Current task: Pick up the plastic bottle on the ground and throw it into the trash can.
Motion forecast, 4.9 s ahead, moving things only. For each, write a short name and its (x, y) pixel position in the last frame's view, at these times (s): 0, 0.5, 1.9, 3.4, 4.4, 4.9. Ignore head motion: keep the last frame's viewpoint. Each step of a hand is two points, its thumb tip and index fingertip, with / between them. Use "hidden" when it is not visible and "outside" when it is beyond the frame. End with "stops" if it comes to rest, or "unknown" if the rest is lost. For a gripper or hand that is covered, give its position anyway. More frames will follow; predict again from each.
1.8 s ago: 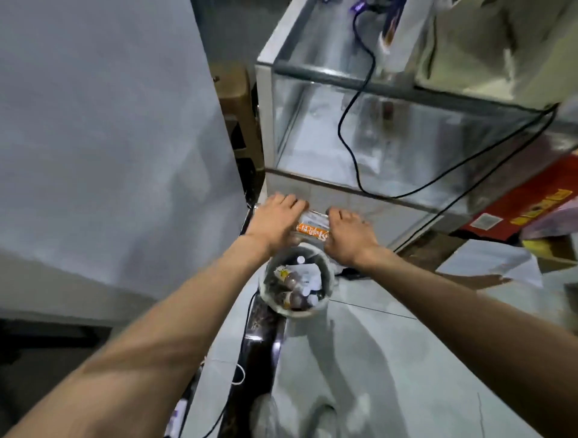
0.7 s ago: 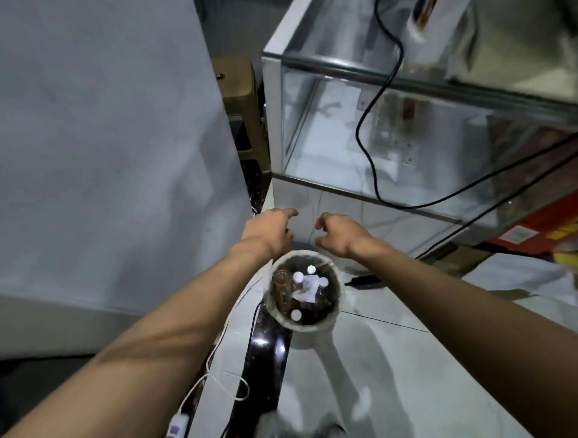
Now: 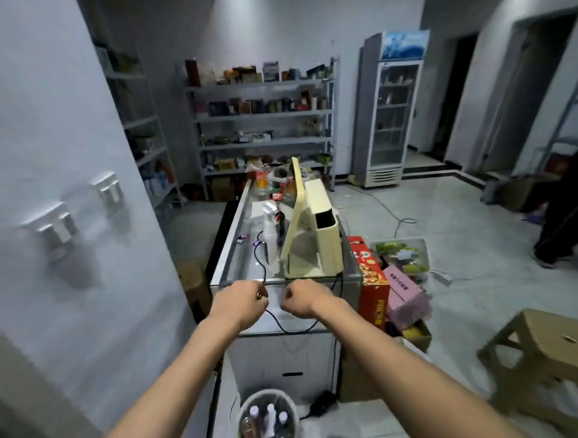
left hand: (263, 296)/(270, 293) outside outside outside outside outside
right hand: (284, 303)/(290, 308) outside outside outside outside outside

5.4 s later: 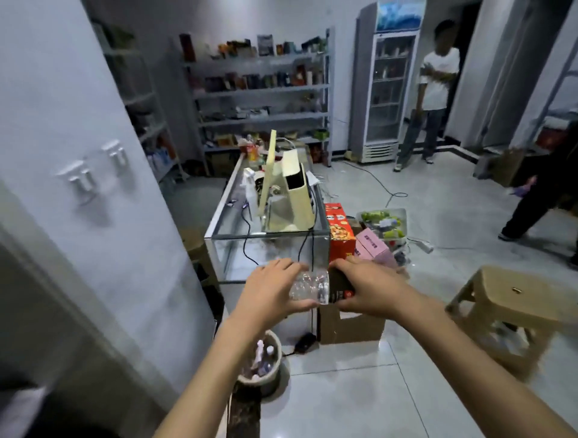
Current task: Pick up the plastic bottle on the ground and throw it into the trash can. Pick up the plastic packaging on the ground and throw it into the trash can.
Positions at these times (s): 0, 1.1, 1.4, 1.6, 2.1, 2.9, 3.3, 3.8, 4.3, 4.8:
clear bottle with black label: (322, 286) (252, 337) (256, 351) (261, 358) stops
left hand: (321, 301)/(310, 265) (239, 336)/(239, 317) (237, 334)/(240, 325) (230, 322)/(233, 319) (226, 283)/(228, 285) (329, 266)/(335, 267) outside outside outside outside
right hand: (332, 302)/(326, 265) (239, 329)/(247, 316) (245, 340)/(251, 330) (243, 326)/(243, 325) (234, 290)/(235, 292) (336, 298)/(346, 302) outside outside outside outside

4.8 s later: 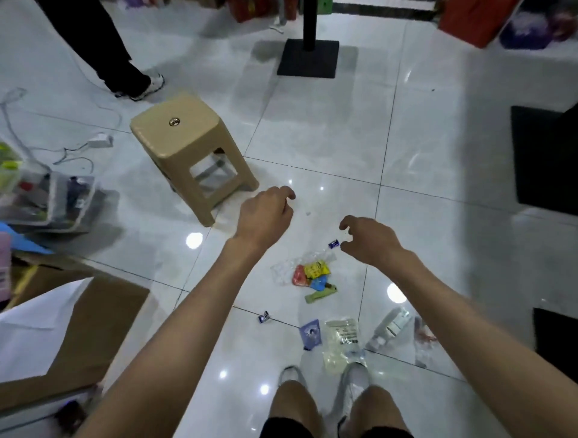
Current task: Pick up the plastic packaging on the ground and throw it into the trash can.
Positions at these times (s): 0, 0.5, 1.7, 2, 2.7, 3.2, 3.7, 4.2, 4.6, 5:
clear plastic wrap: (294, 266) (300, 261) (295, 248) (296, 239) (258, 204) (102, 166) hidden hidden hidden hidden
yellow snack wrapper: (316, 269) (316, 269) (313, 262) (315, 250) (293, 216) (195, 190) hidden hidden hidden outside
left hand: (283, 203)/(292, 194) (309, 266)/(306, 256) (284, 257)/(289, 248) (289, 247)/(294, 246) (248, 220)/(252, 215) (62, 301)/(90, 229) unknown
right hand: (344, 241)/(341, 224) (325, 275)/(323, 268) (318, 267)/(315, 261) (313, 253)/(314, 255) (294, 222)/(295, 217) (185, 180)/(189, 166) unknown

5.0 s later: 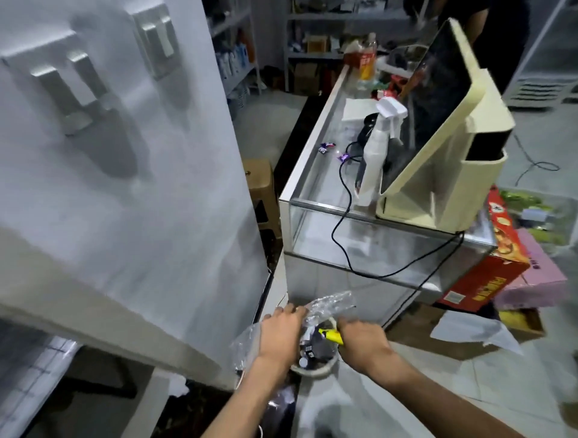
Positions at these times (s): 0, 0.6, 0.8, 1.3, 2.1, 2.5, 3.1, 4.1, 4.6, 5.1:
clear plastic wrap: (309, 312) (308, 312) (308, 320) (302, 324) (308, 334) (308, 334) (308, 334) (308, 334) (308, 334) hidden
yellow snack wrapper: (333, 336) (323, 335) (324, 337) (319, 339) (305, 332) (309, 334) (309, 334) (309, 334) (309, 334) hidden
left hand: (292, 327)/(305, 306) (296, 318)/(303, 307) (305, 333)/(308, 317) (299, 337)/(305, 324) (289, 314)/(293, 311) (290, 297)/(289, 292) (302, 233)/(298, 232) unknown
right hand: (344, 338)/(340, 324) (319, 323)/(319, 312) (314, 327)/(320, 322) (312, 337)/(319, 332) (300, 314)/(303, 317) (301, 300)/(303, 300) (347, 266)/(353, 261) unknown

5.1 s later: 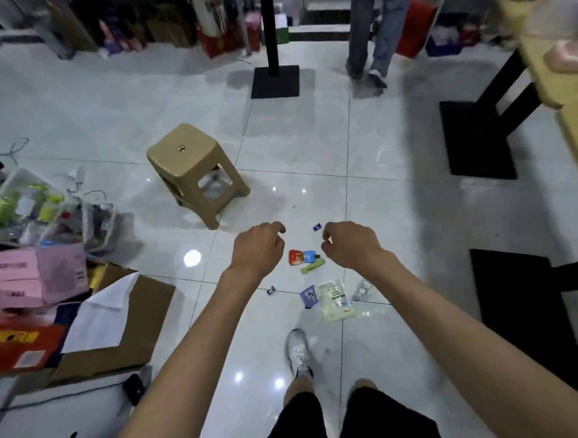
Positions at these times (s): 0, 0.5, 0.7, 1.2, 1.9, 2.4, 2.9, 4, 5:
red and blue spouted pouch: (303, 257) (303, 257) (303, 257) (303, 256) (297, 254) (297, 244) (289, 247) (227, 126) outside
narrow green wrapper: (312, 266) (312, 266) (312, 266) (310, 268) (314, 259) (313, 242) (318, 241) hidden outside
left hand: (274, 233)/(281, 226) (302, 219)/(306, 214) (302, 237)/(306, 231) (305, 266)/(306, 255) (300, 257)/(294, 255) (301, 245)/(301, 248) (291, 249)/(282, 242) (228, 121)/(193, 78) unknown
right hand: (328, 241)/(328, 236) (330, 223)/(330, 221) (326, 242)/(325, 239) (314, 270)/(310, 261) (317, 264)/(320, 261) (312, 249)/(311, 247) (319, 251)/(317, 243) (344, 131)/(307, 74) outside

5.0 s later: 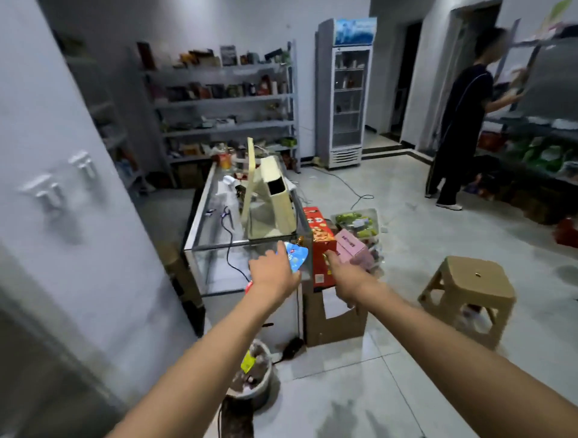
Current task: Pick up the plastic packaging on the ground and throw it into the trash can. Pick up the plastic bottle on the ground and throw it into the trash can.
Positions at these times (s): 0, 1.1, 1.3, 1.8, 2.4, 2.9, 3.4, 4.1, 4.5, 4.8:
red and blue spouted pouch: (289, 261) (217, 314) (220, 335) (233, 355) (248, 377) (248, 377) (248, 377) hidden hidden hidden
narrow green wrapper: (327, 260) (233, 306) (238, 327) (247, 365) (251, 362) (251, 362) (251, 362) hidden hidden hidden
left hand: (295, 267)/(278, 243) (214, 300)/(194, 290) (219, 319)/(197, 313) (231, 347)/(215, 351) (213, 306)/(212, 301) (229, 261)/(231, 262) (333, 281)/(336, 282) outside outside outside
right hand: (344, 283)/(329, 248) (237, 300)/(225, 283) (232, 321)/(228, 305) (236, 352)/(246, 339) (229, 312)/(233, 311) (246, 272)/(248, 276) (361, 308)/(366, 311) outside outside outside

